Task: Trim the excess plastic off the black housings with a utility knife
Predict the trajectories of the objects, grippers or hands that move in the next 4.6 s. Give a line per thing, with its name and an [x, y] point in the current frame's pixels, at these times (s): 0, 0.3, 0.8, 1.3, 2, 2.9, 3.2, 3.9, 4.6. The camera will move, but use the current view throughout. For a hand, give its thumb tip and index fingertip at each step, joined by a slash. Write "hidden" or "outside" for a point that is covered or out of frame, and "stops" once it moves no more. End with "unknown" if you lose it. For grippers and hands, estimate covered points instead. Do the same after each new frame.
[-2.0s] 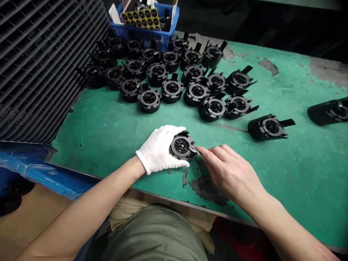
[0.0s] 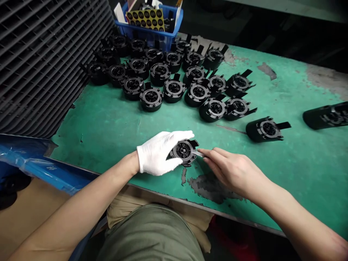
black round plastic housing: [184, 151] [183, 153] [184, 153] [184, 153] [185, 153] [182, 147] [182, 147] [190, 154] [192, 154]
slim metal utility knife: [199, 154] [198, 155] [198, 152] [203, 152] [206, 149] [208, 160] [191, 161] [209, 161] [208, 161]
left hand: [180, 160]/[194, 135] [182, 161]/[193, 140] [182, 161]/[193, 141] [182, 160]/[193, 142] [183, 168]/[191, 143] [187, 167]/[186, 137] [183, 161]/[175, 130] [188, 166]/[197, 141] [190, 165]/[197, 146]
right hand: [206, 161]/[199, 152] [209, 159]/[200, 153] [216, 152]/[198, 150] [210, 154]/[202, 149] [213, 155]/[206, 148] [207, 171]/[201, 161] [200, 172]/[195, 161] [211, 169]/[213, 169] [213, 169]/[211, 163]

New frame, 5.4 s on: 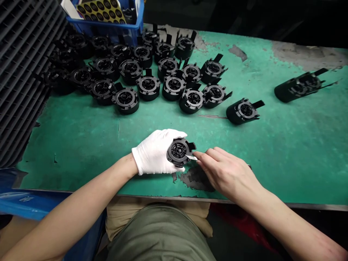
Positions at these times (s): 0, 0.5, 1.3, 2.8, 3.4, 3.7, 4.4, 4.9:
slim metal utility knife: [194, 158] [194, 156] [206, 152] [193, 161] [192, 160] [207, 159] [196, 164] [193, 166]
left hand: [183, 168]/[186, 137] [184, 167]/[187, 138] [174, 158]/[190, 136] [179, 170]/[189, 139] [180, 171]/[189, 138] [180, 174]/[189, 136] [183, 172]/[182, 148] [183, 172]/[183, 147]
right hand: [199, 160]/[196, 155] [203, 157]/[199, 155] [212, 158]/[210, 157] [214, 168]/[207, 175] [211, 164]/[208, 174] [208, 169]/[204, 162] [201, 172]/[198, 163] [205, 172]/[204, 177]

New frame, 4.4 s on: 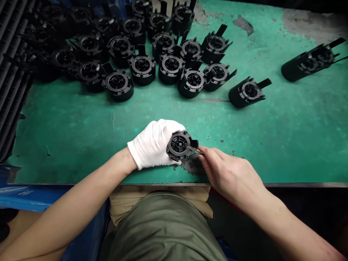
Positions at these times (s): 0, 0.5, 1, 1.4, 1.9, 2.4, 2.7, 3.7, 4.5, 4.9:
left hand: [184, 160]/[183, 135] [184, 159]/[184, 134] [190, 166]/[178, 140] [189, 165]/[177, 141] [189, 166]/[176, 140] [188, 166]/[179, 136] [189, 166]/[178, 137] [186, 173]/[179, 128] [184, 164]/[185, 125] [183, 163]/[185, 125]
right hand: [202, 158]/[199, 150] [207, 158]/[206, 163] [205, 157]/[203, 150] [222, 163]/[204, 155] [207, 154]/[202, 150] [214, 159]/[204, 157] [219, 163]/[203, 157] [203, 155]/[198, 144] [202, 154]/[198, 148] [206, 152]/[197, 144]

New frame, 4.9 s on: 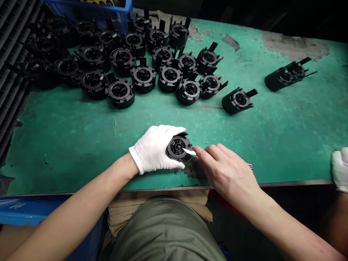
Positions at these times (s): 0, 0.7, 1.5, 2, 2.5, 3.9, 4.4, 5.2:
slim metal utility knife: [192, 153] [207, 147] [195, 154] [195, 152] [197, 148] [194, 152] [203, 147] [194, 146]
left hand: [183, 167]/[184, 130] [179, 165]/[190, 133] [183, 167]/[186, 140] [182, 166]/[185, 144] [182, 167]/[184, 144] [183, 167]/[183, 146] [181, 165]/[177, 137] [180, 160]/[184, 127]
right hand: [205, 156]/[196, 148] [211, 154]/[204, 145] [206, 158]/[199, 151] [206, 156]/[200, 151] [206, 152]/[202, 150] [213, 155]/[199, 150] [208, 150]/[199, 147] [200, 152]/[198, 147]

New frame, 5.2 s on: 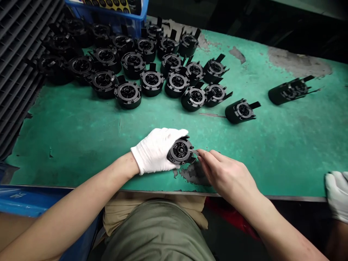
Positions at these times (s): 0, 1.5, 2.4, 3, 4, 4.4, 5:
black round plastic housing: [180, 151] [182, 152] [183, 152] [183, 154] [186, 155] stops
slim metal utility knife: [195, 152] [196, 164] [193, 157] [219, 156] [201, 158] stops
left hand: [180, 165]/[187, 133] [190, 178]/[174, 143] [187, 162]/[179, 143] [176, 165]/[192, 136] [185, 174]/[193, 140] [185, 173]/[194, 140] [187, 174]/[196, 141]
right hand: [201, 158]/[199, 153] [201, 175]/[195, 162] [205, 167]/[199, 160] [221, 162]/[213, 151] [215, 161]/[204, 155] [216, 157]/[202, 153] [209, 158]/[201, 154]

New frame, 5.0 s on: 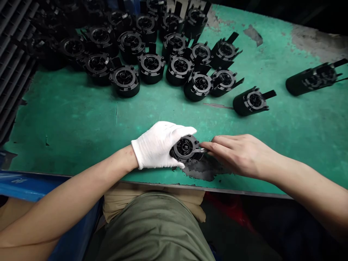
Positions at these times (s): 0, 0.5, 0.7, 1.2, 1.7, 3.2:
slim metal utility knife: [202, 150] [200, 150] [202, 147] [208, 158] [205, 154] [203, 153]
left hand: [185, 168]/[197, 133] [185, 167]/[197, 133] [185, 168]/[192, 131] [192, 170]/[182, 137] stops
right hand: [211, 152]/[202, 147] [216, 150]/[199, 147] [214, 148]/[203, 144] [210, 167]/[208, 152] [210, 162]/[208, 149] [228, 167]/[207, 153]

